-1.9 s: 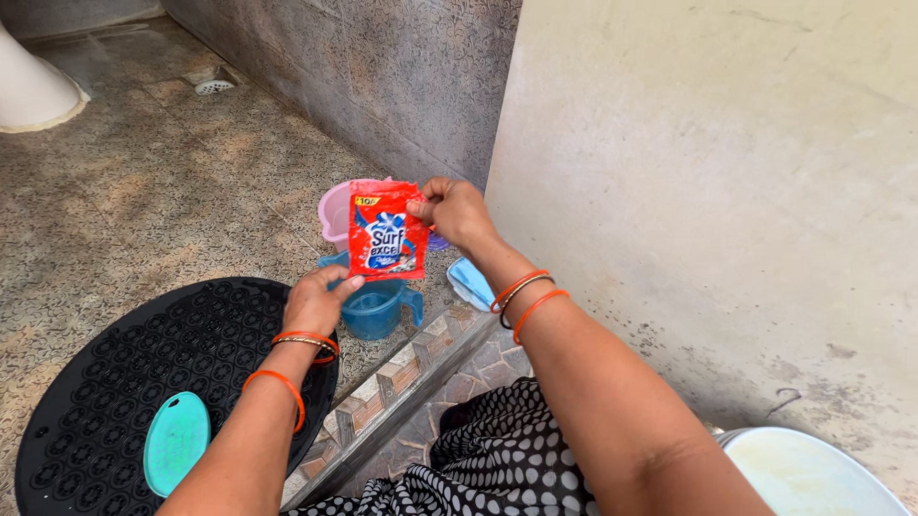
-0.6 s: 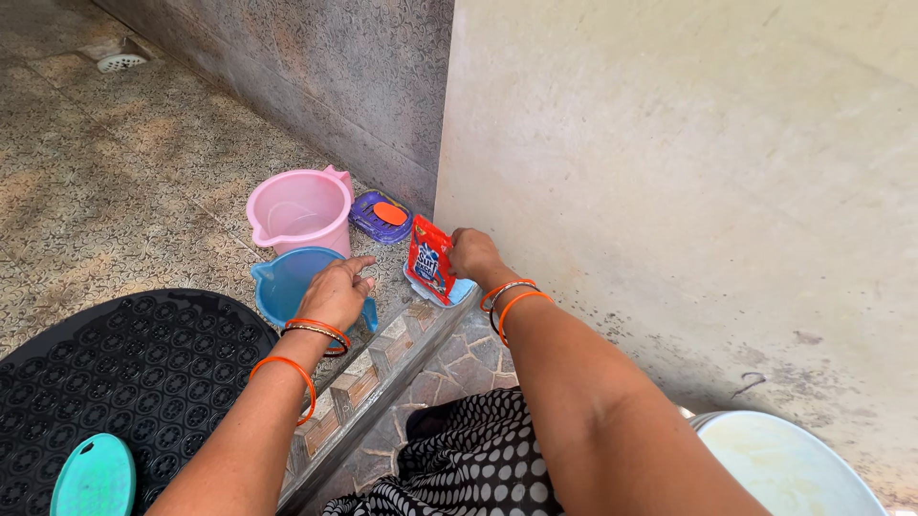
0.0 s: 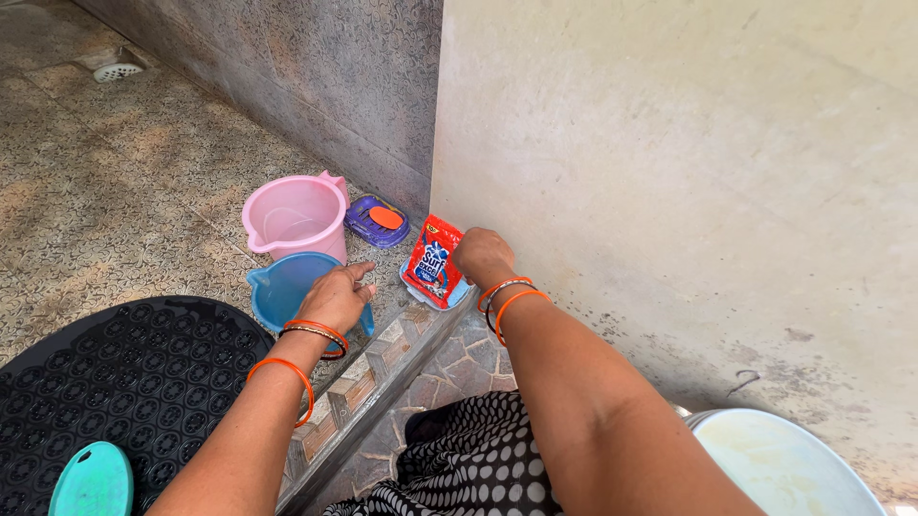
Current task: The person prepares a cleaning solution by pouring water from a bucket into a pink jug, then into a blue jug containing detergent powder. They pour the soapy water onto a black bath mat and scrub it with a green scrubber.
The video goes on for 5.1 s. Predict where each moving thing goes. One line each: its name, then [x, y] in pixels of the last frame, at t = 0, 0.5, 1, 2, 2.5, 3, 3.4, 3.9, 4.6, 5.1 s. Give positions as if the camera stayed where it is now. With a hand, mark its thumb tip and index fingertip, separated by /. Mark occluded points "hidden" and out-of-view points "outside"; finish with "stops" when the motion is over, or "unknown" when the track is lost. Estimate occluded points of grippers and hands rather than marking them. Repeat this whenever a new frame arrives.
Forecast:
pink plastic jug: [296, 219] [296, 219] [295, 221] [288, 182] [319, 182] [300, 153] [267, 123] [297, 130] [560, 225] outside
blue plastic jug: [297, 294] [297, 294] [297, 294] [297, 294] [332, 289] [343, 312] [295, 279] [332, 282] stops
left hand: [374, 289]/[372, 263] [351, 291]/[351, 264] [315, 299]/[315, 272] [308, 300]/[310, 270] [352, 343]/[337, 292] [336, 324]/[326, 298] [292, 294]/[286, 274] [319, 258]/[297, 223] [457, 242]/[469, 235] [774, 488]/[777, 506]
right hand: [468, 261]/[468, 268] [424, 241]/[423, 237] [343, 216]/[346, 215] [321, 201]/[320, 211] [347, 196]/[340, 203] [330, 173]/[323, 181] [310, 145]/[300, 157] [344, 148]/[339, 161] [612, 301]/[643, 251] outside

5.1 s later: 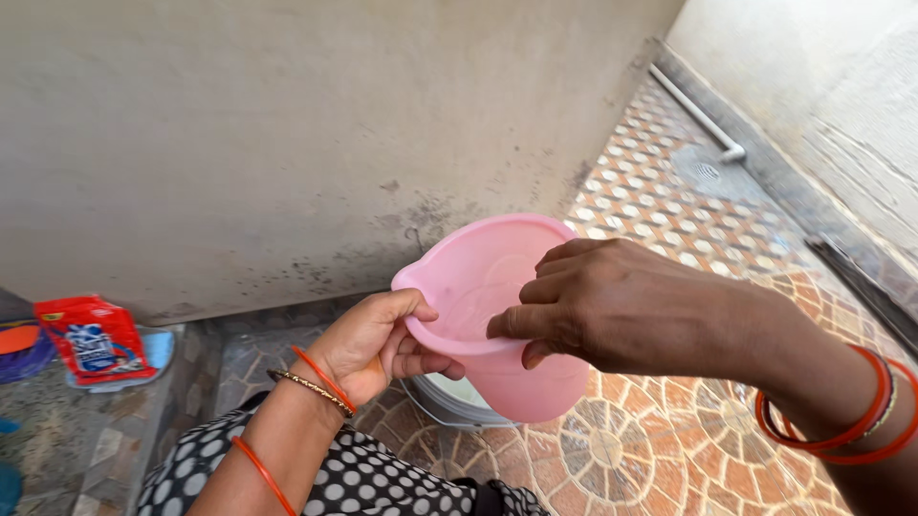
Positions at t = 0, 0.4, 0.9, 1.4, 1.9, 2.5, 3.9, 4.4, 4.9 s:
pink plastic jug: [495, 315] [597, 360] [587, 370] [503, 326] [468, 365] [487, 366] [316, 266] [172, 287] outside
left hand: [428, 304]/[454, 307] [463, 314]/[458, 318] [436, 413]/[442, 384] [432, 418]/[435, 403] [436, 417]/[435, 402] [442, 402]/[437, 393] [247, 285]/[183, 180] unknown
right hand: [534, 363]/[498, 333] [573, 358]/[523, 342] [520, 352]/[502, 348] [444, 307]/[444, 307] [425, 346]/[428, 339] [451, 345]/[442, 336] [306, 230]/[266, 211] [137, 248]/[102, 234] outside

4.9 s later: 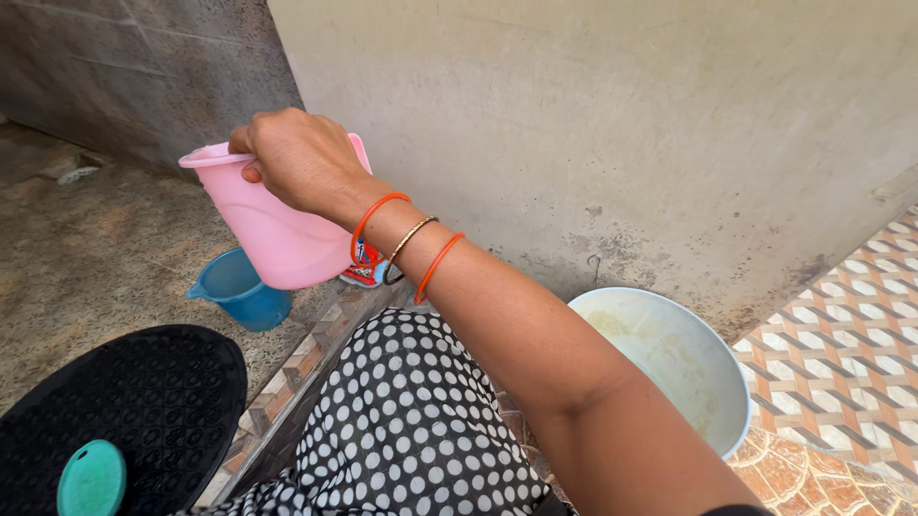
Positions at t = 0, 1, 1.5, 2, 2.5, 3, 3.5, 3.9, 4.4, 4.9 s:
pink plastic jug: [278, 215] [179, 273] [156, 221] [220, 250] [233, 193] [247, 200] [231, 158] [228, 162] [228, 157] [200, 147]
right hand: [251, 168]/[239, 150] [148, 230]/[130, 214] [172, 208]/[156, 203] [244, 231]/[238, 211] [238, 193]/[252, 217] [275, 209]/[285, 202] [262, 175]/[281, 134] [263, 180]/[282, 133] [264, 175]/[275, 123] [240, 163]/[250, 107]

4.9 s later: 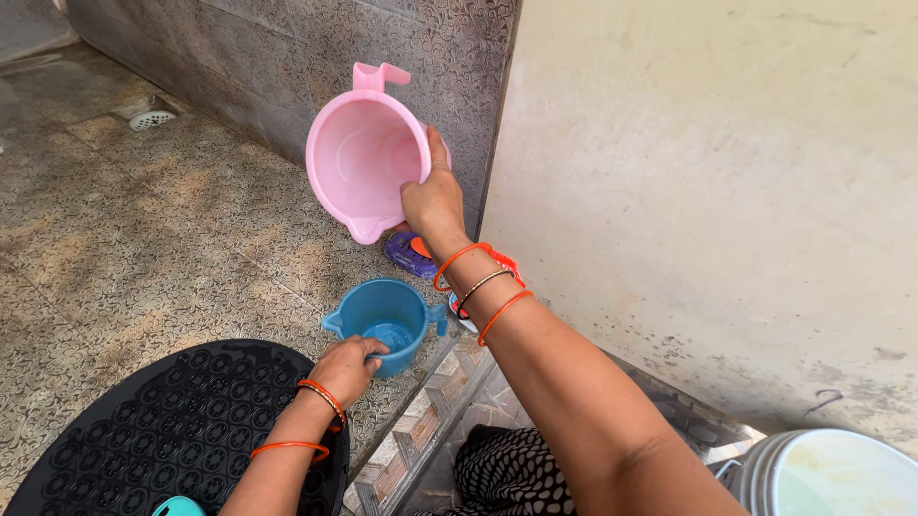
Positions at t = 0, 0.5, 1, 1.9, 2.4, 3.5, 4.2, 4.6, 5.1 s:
pink plastic jug: [372, 161] [366, 139] [362, 131] [374, 137] [373, 134] [377, 142] [376, 134] stops
left hand: [378, 363]/[385, 350] [369, 359]/[378, 344] [334, 359]/[335, 335] [348, 335]/[326, 338] [343, 341]/[349, 344] [351, 342]/[298, 311] [377, 354]/[343, 321] [377, 351]/[343, 326] [378, 350]/[350, 330]
right hand: [413, 189]/[437, 124] [417, 171]/[438, 95] [411, 165]/[436, 91] [415, 171]/[441, 105] [420, 168]/[443, 91] [422, 171]/[446, 99] [419, 168]/[445, 93] [416, 162]/[442, 86] [414, 163]/[440, 85]

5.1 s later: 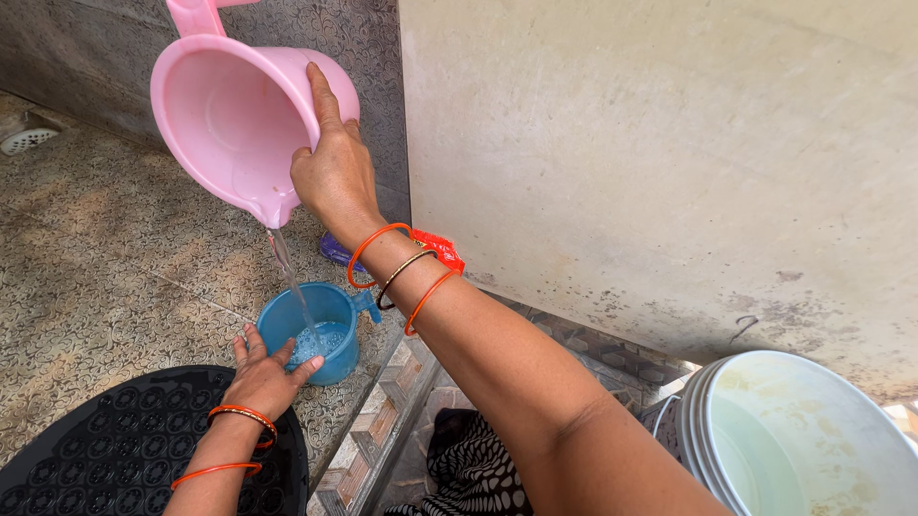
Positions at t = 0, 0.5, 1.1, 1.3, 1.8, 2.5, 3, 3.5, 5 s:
pink plastic jug: [250, 123] [244, 123] [235, 123] [234, 124] [228, 121] [215, 115] [207, 111] [195, 106] [359, 195]
left hand: [322, 360]/[291, 343] [320, 359]/[292, 341] [321, 360]/[292, 343] [322, 361]/[292, 343] [323, 361]/[293, 343] [323, 360]/[292, 344] [324, 359]/[290, 340] [325, 360]/[261, 320] [340, 377]/[312, 324]
right hand: [310, 155]/[319, 64] [308, 157]/[315, 63] [305, 154]/[309, 58] [303, 155]/[306, 58] [301, 155]/[300, 55] [291, 149]/[286, 47] [283, 147]/[280, 45] [281, 151]/[266, 43] [408, 221]/[409, 189]

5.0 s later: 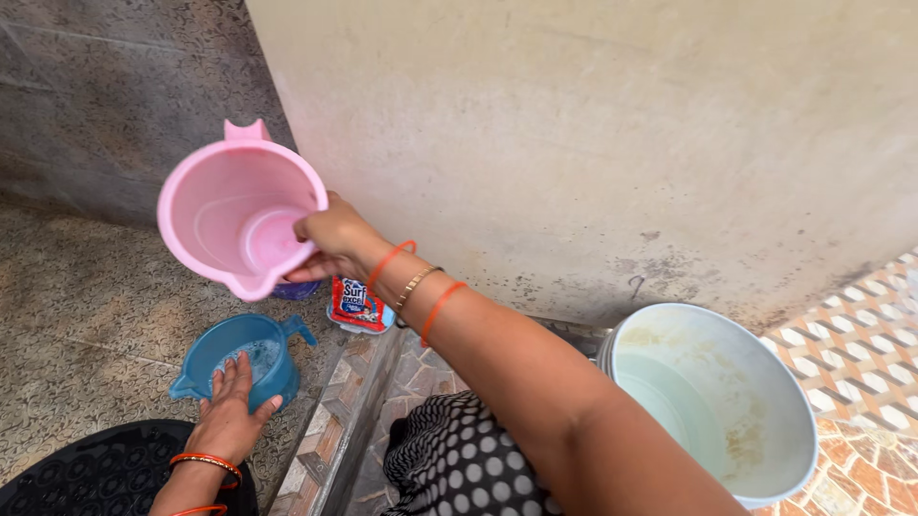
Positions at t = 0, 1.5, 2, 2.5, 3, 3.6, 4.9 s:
pink plastic jug: [242, 215] [672, 317] [663, 364] [627, 372] [628, 373] [649, 369] [99, 184]
left hand: [277, 400]/[238, 354] [397, 315]/[398, 270] [662, 392]/[689, 337] [617, 407]/[651, 359] [610, 403]/[638, 354] [609, 403]/[632, 351] [166, 343]/[117, 300]
right hand: [299, 231]/[298, 200] [732, 339]/[725, 281] [716, 375]/[705, 326] [651, 363]/[654, 336] [643, 371]/[650, 341] [706, 379]/[691, 342] [190, 186]/[191, 136]

